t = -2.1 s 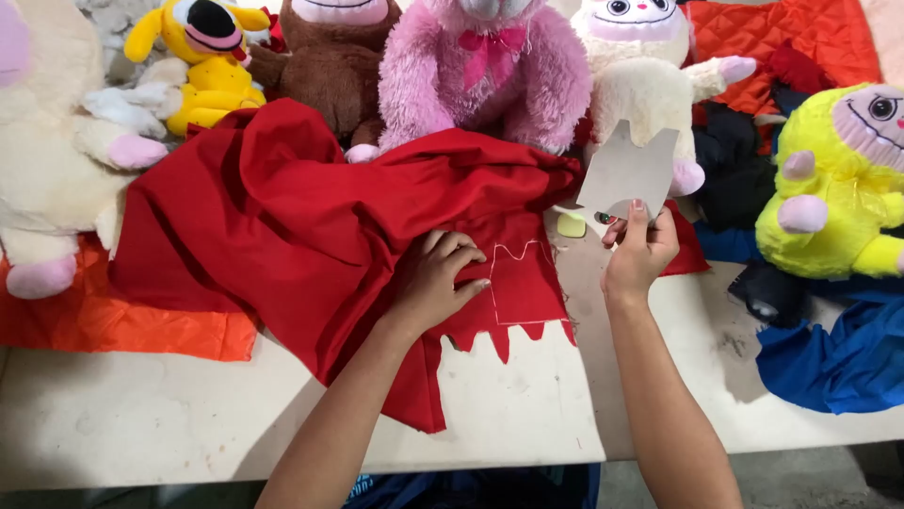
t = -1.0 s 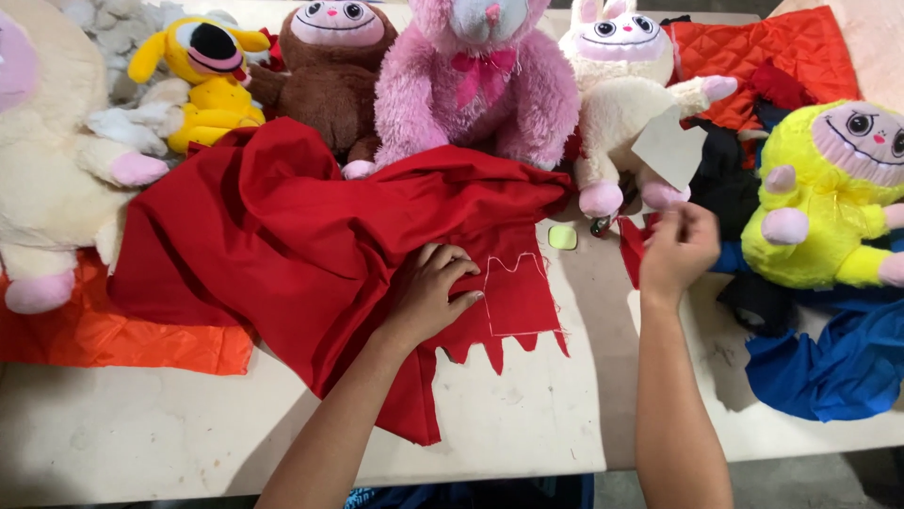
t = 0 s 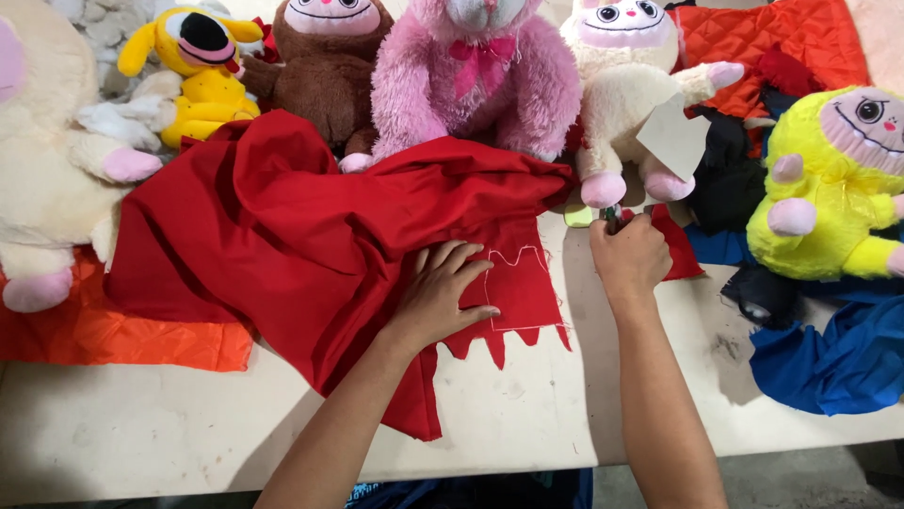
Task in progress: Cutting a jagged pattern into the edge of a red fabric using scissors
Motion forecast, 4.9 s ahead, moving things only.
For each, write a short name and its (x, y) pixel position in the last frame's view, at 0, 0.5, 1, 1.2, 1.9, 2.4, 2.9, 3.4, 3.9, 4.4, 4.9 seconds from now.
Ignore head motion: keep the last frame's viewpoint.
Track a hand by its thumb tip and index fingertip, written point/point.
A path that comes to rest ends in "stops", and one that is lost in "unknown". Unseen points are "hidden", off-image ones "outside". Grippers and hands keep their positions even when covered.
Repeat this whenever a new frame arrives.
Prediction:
small thread snips: (612, 218) (648, 204) (650, 198) (687, 190) (576, 251) (577, 252) (550, 266) (546, 261) (512, 264) (505, 267) (504, 267)
left hand: (494, 312)/(492, 270) (488, 301)/(488, 272) (501, 336)/(496, 302) (501, 333)/(496, 303) (489, 291)/(488, 292) (500, 311)/(496, 307) (481, 264)/(476, 272) (456, 250)/(470, 259) (471, 262)/(477, 272) (480, 249)/(492, 258) (485, 248)/(494, 259)
right hand: (610, 224)/(626, 231) (656, 213)/(648, 233) (659, 214)/(640, 225) (669, 215)/(659, 213) (538, 252)/(538, 254) (556, 267)/(513, 254) (505, 296)/(483, 253) (548, 241)/(555, 281) (522, 251)/(529, 282) (520, 243)/(531, 288) (517, 248)/(537, 295)

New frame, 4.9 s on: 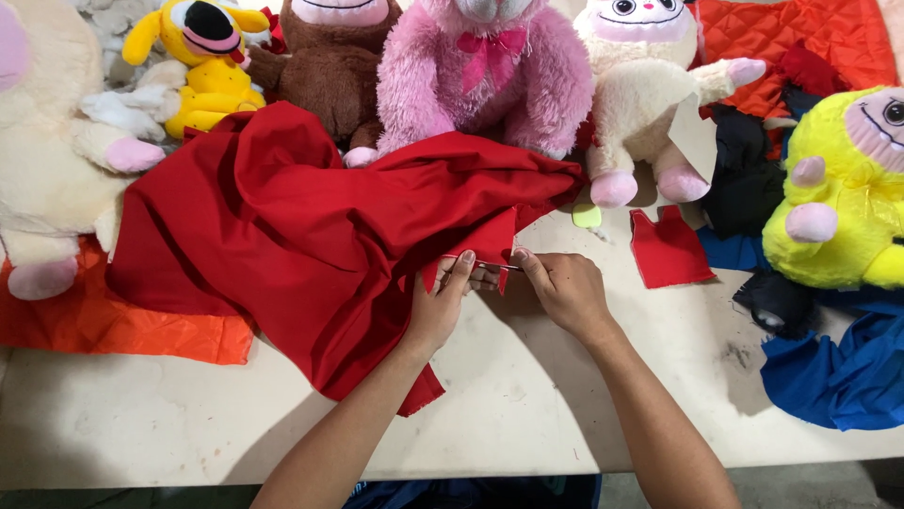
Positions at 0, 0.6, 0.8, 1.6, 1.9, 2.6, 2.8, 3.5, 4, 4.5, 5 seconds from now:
small thread snips: (507, 266) (513, 266) (509, 267) (546, 252) (557, 238) (534, 263) (525, 262) (509, 271) stops
left hand: (488, 246)/(497, 257) (474, 251)/(484, 257) (475, 251)/(485, 260) (465, 246)/(481, 261) (491, 264)/(498, 268) (488, 262)/(488, 260) (483, 259)/(481, 255) (498, 276)/(493, 269) (503, 278)/(498, 273) stops
right hand: (521, 247)/(541, 295) (528, 249)/(539, 295) (523, 251)/(541, 298) (556, 241)/(531, 256) (512, 254)/(520, 261) (544, 252)/(535, 288) (529, 259)/(545, 284) (519, 259)/(543, 297) stops

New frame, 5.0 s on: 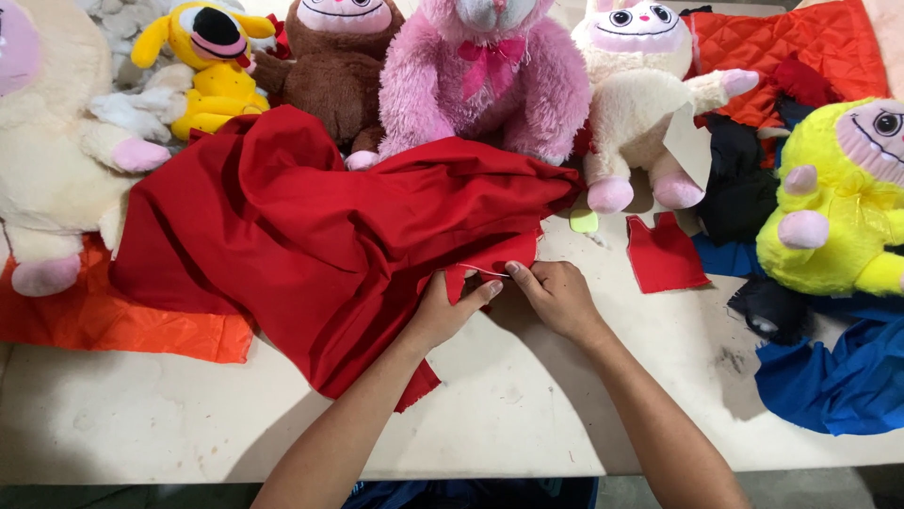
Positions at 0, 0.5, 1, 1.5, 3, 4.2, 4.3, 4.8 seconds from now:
small thread snips: (501, 274) (496, 274) (497, 272) (506, 274) (479, 312) (571, 249) (565, 250) (535, 289)
tiny red fabric scrap: (484, 310) (484, 310) (484, 310) (484, 310) (481, 302) (557, 230) (554, 234) hidden
left hand: (499, 284)/(489, 273) (501, 284)/(490, 271) (502, 284)/(489, 274) (500, 286)/(490, 271) (432, 239)/(451, 248) (465, 258)/(493, 257) (462, 257)/(489, 256) (506, 293)/(507, 282)
right hand: (512, 263)/(538, 301) (508, 263)/(533, 302) (507, 261)/(530, 303) (522, 259)/(533, 297) (499, 311)/(483, 298) (563, 248)/(565, 231) (566, 254)/(563, 236) (508, 303)/(506, 300)

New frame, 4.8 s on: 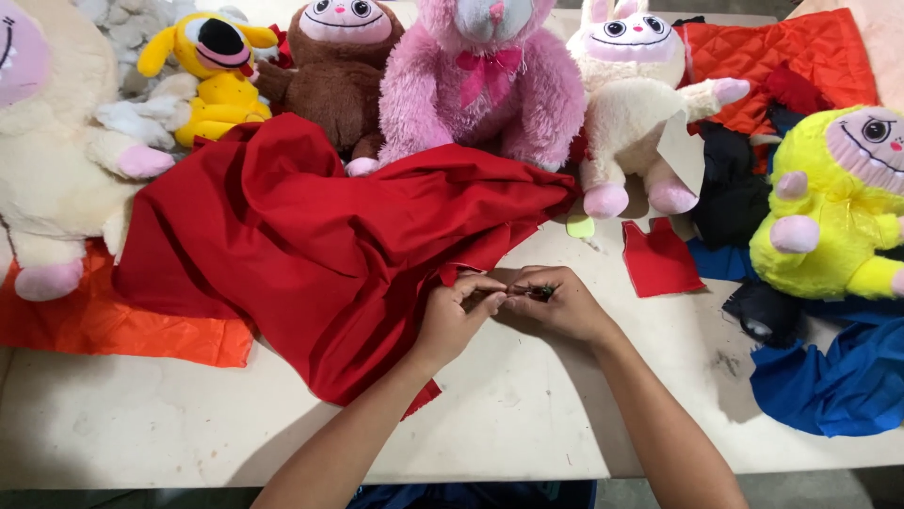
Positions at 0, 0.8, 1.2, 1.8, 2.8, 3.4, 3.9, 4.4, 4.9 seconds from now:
large red fabric: (338, 245) (333, 241) (332, 242) (331, 240) (330, 240) (333, 243) (341, 231) (338, 231) (330, 226)
small thread snips: (531, 293) (502, 304) (519, 301) (740, 253) (503, 222) (533, 248) (555, 261) (588, 244) (534, 238)
tiny red fabric scrap: hidden hidden (517, 287) (725, 246) stops
left hand: (502, 296)/(504, 286) (487, 276)/(495, 267) (491, 285)/(495, 273) (479, 274)/(489, 284) (529, 318)/(537, 333) (483, 280)/(487, 294) (474, 234)/(475, 217) (467, 246)/(477, 232) (495, 216)/(471, 222)
right hand: (505, 307)/(503, 304) (503, 278)/(500, 271) (500, 269)/(499, 268) (720, 241)/(724, 247) (467, 231)/(482, 253) (509, 260)/(513, 252) (523, 281)/(536, 280) (547, 251)/(555, 237) (513, 237)/(509, 238)

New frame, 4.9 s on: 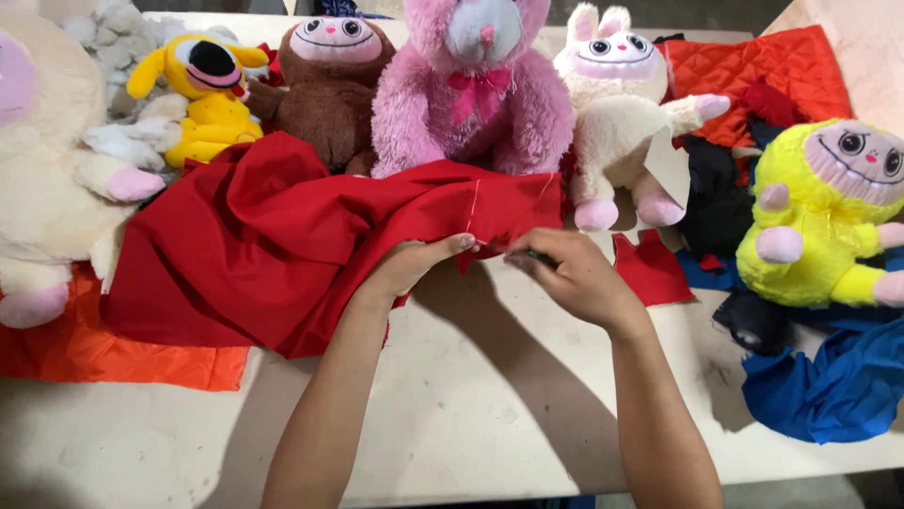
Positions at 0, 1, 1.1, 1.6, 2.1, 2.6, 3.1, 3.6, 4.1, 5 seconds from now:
small thread snips: (531, 256) (494, 242) (494, 245) (491, 241) (493, 240) (487, 241) stops
left hand: (492, 235)/(467, 239) (478, 251)/(464, 228) (473, 251)/(462, 235) (478, 247)/(467, 225) (476, 246)/(465, 225) (482, 246)/(471, 229) (479, 247)/(468, 232) (485, 246)/(472, 229) (488, 247)/(474, 234) (473, 247)/(464, 230)
right hand: (510, 256)/(506, 256) (506, 222)/(513, 267) (503, 225)/(511, 272) (500, 218)/(510, 268) (505, 222)/(515, 270) (498, 226)/(507, 271) (498, 227)/(508, 270) (495, 226)/(508, 273) (491, 227)/(507, 275) (500, 224)/(513, 275)

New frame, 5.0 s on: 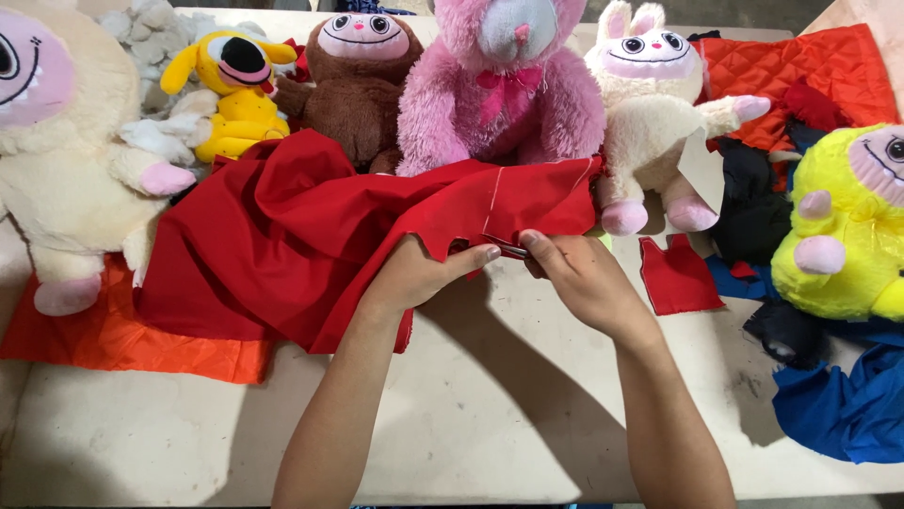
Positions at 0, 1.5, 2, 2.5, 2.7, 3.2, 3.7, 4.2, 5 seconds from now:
large red fabric: (352, 245) (378, 254) (371, 256) (361, 263) (352, 266) (354, 260) stops
small thread snips: (510, 250) (688, 230) (596, 329) (634, 296) (568, 307) (579, 263) (584, 244) (592, 245) (556, 264)
left hand: (501, 251)/(491, 232) (495, 496)/(556, 477) (545, 321)/(511, 308) (495, 287)/(486, 269) (464, 279)/(442, 261) (500, 278)/(496, 251) (476, 252)/(509, 272) (522, 297)/(520, 273) (527, 300)/(512, 266)
right hand: (529, 227)/(539, 280) (608, 247)/(593, 230) (542, 370)/(586, 354) (569, 326)/(548, 317) (518, 335)/(505, 326) (520, 281)/(513, 283) (528, 256)/(519, 258) (610, 214)/(601, 268) (569, 228)/(607, 285)

